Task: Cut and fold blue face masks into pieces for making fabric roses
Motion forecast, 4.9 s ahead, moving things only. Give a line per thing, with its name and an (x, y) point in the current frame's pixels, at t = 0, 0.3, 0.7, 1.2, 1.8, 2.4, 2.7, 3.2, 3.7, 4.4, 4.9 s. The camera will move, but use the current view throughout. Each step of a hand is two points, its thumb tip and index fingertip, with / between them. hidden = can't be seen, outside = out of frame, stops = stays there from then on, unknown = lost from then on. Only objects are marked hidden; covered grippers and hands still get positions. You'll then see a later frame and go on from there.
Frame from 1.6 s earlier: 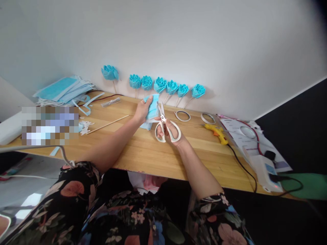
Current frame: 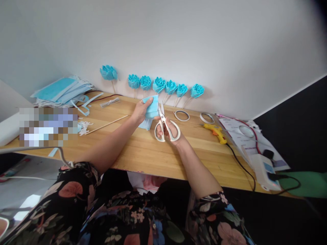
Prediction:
white-handled scissors: (164, 123) (164, 123) (164, 122) (166, 122) (167, 120) (167, 120) (167, 120) (170, 118) (190, 133) (201, 137) (201, 137)
blue face mask piece: (152, 108) (153, 107) (153, 108) (156, 109) (158, 112) (156, 113) (156, 112) (154, 110) (156, 111) (159, 111) (165, 114)
left hand: (154, 97)/(152, 102) (155, 97)/(153, 103) (155, 99)/(153, 104) (157, 101)/(156, 106) (163, 108)/(159, 110) (161, 107)/(156, 109) (161, 107)/(154, 109) (158, 103)/(151, 106) (159, 103)/(153, 105) (157, 102)/(151, 103) (161, 107)/(156, 108)
right hand: (166, 117)/(155, 119) (167, 116)/(155, 119) (166, 116)/(154, 119) (169, 114)/(156, 117) (170, 113)/(158, 116) (168, 115)/(158, 113) (167, 116)/(158, 114) (179, 113)/(162, 116) (189, 137)/(189, 124) (164, 113)/(168, 116) (173, 111)/(176, 118)

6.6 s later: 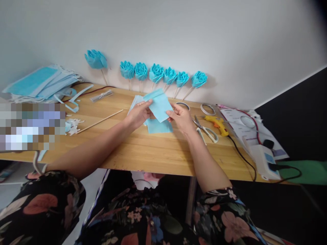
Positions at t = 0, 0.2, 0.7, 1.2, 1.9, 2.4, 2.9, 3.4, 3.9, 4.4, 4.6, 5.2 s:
blue face mask piece: (160, 105) (162, 103) (182, 107) (166, 111) (164, 116) (162, 115) (165, 117) (162, 110) (162, 111) (161, 110) (162, 110) (160, 117)
blue face mask piece: (159, 126) (159, 126) (160, 119) (150, 107) stops
left hand: (153, 99)/(156, 104) (153, 97)/(160, 106) (155, 118)/(154, 122) (161, 104)/(167, 113) (163, 114)/(165, 113) (162, 110)/(162, 114) (166, 113)/(162, 118) (160, 106)/(159, 110) (161, 107)/(158, 111) (160, 108)/(158, 110) (158, 106)/(157, 106) (159, 114)/(160, 116)
right hand: (165, 112)/(165, 106) (173, 106)/(174, 109) (188, 99)/(186, 101) (167, 109)/(167, 105) (166, 111)/(165, 112) (165, 111)/(165, 112) (165, 111)/(165, 107) (167, 108)/(166, 105) (168, 109)/(167, 113) (168, 109)/(167, 113) (168, 109)/(167, 113) (162, 115)/(162, 118)

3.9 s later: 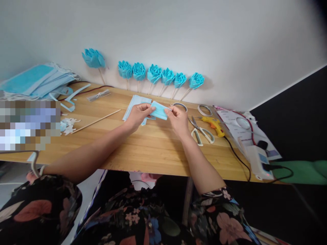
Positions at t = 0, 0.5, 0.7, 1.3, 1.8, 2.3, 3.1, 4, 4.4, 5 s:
blue face mask piece: (159, 111) (159, 110) (159, 110) (158, 117) (162, 112) (160, 108) (159, 115) (161, 117) (159, 116) (157, 108)
left hand: (158, 107)/(155, 111) (157, 108)/(155, 110) (155, 106)/(155, 106) (156, 114)/(158, 116) (158, 110)/(157, 111) (156, 109)/(155, 111) (159, 111)/(156, 114) (161, 116)/(159, 118) (159, 113)/(158, 116) (156, 105)/(151, 108)
right hand: (165, 109)/(165, 113) (165, 109)/(164, 113) (166, 109)/(165, 113) (160, 115)/(159, 118) (155, 119)/(159, 109) (163, 113)/(165, 116) (161, 112)/(161, 104) (164, 110)/(164, 113) (158, 115)/(161, 108) (162, 113)/(162, 105)

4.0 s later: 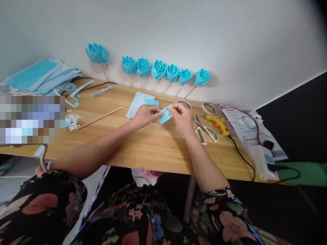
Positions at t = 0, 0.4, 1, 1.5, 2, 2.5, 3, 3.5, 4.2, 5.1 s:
blue face mask piece: (165, 115) (163, 114) (161, 106) (163, 107) (165, 115) (163, 116) (161, 109) (162, 108) (163, 113) (158, 106)
left hand: (165, 114)/(162, 116) (163, 111)/(162, 113) (160, 102)/(155, 105) (165, 108)/(160, 110) (164, 117)/(166, 104) (166, 117)/(164, 118) (165, 111)/(163, 111) (165, 111)/(164, 110) (164, 113)/(163, 114) (161, 105)/(159, 107)
right hand: (168, 108)/(168, 110) (162, 112)/(165, 105) (165, 111)/(166, 102) (162, 111)/(164, 108) (162, 113)/(162, 112) (167, 108)/(164, 108) (164, 112)/(163, 102) (161, 113)/(162, 111) (165, 110)/(166, 110) (162, 112)/(165, 115)

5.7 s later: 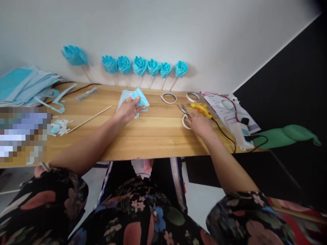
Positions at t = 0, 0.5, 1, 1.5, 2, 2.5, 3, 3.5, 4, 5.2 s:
white-handled scissors: (188, 116) (175, 108) (153, 112) (151, 115) (151, 114) (150, 106) (150, 107) (151, 108) (151, 107) (147, 108)
blue face mask piece: (140, 98) (137, 96) (133, 93) (134, 94) (135, 94) (139, 95) (138, 96) (139, 95) (138, 95) (134, 95)
left hand: (140, 96)/(142, 96) (137, 95)/(138, 94) (132, 92)/(133, 92) (134, 92)/(136, 92) (135, 93)/(137, 93) (138, 94)/(141, 94) (139, 93)/(141, 95) (139, 93)/(141, 95) (140, 92)/(142, 94) (137, 92)/(138, 94)
right hand: (186, 119)/(189, 117) (175, 101)/(168, 105) (157, 105)/(148, 114) (153, 111)/(146, 117) (152, 109)/(146, 115) (153, 100)/(146, 109) (158, 97)/(146, 108) (158, 99)/(146, 109) (156, 100)/(146, 111) (152, 105)/(142, 112)

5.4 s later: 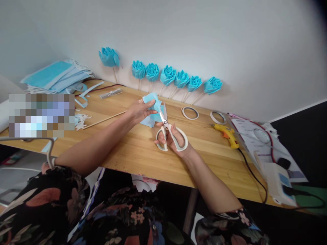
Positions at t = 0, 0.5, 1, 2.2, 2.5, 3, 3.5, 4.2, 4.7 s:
blue face mask piece: (153, 102) (155, 105) (157, 107) (158, 109) (157, 110) (156, 108) (155, 106) (158, 112) (160, 114)
left hand: (158, 101)/(158, 102) (160, 104)/(162, 105) (161, 106)/(163, 105) (163, 109)/(163, 110) (163, 109)/(162, 110) (162, 103)/(161, 108) (161, 102)/(161, 107) (165, 108)/(164, 112) (166, 111)/(164, 115)
right hand: (173, 123)/(158, 127) (173, 124)/(158, 127) (174, 124)/(159, 126) (176, 121)/(160, 124) (174, 122)/(160, 125) (175, 120)/(159, 125) (174, 122)/(159, 125) (175, 121)/(161, 124) (178, 119)/(164, 122)

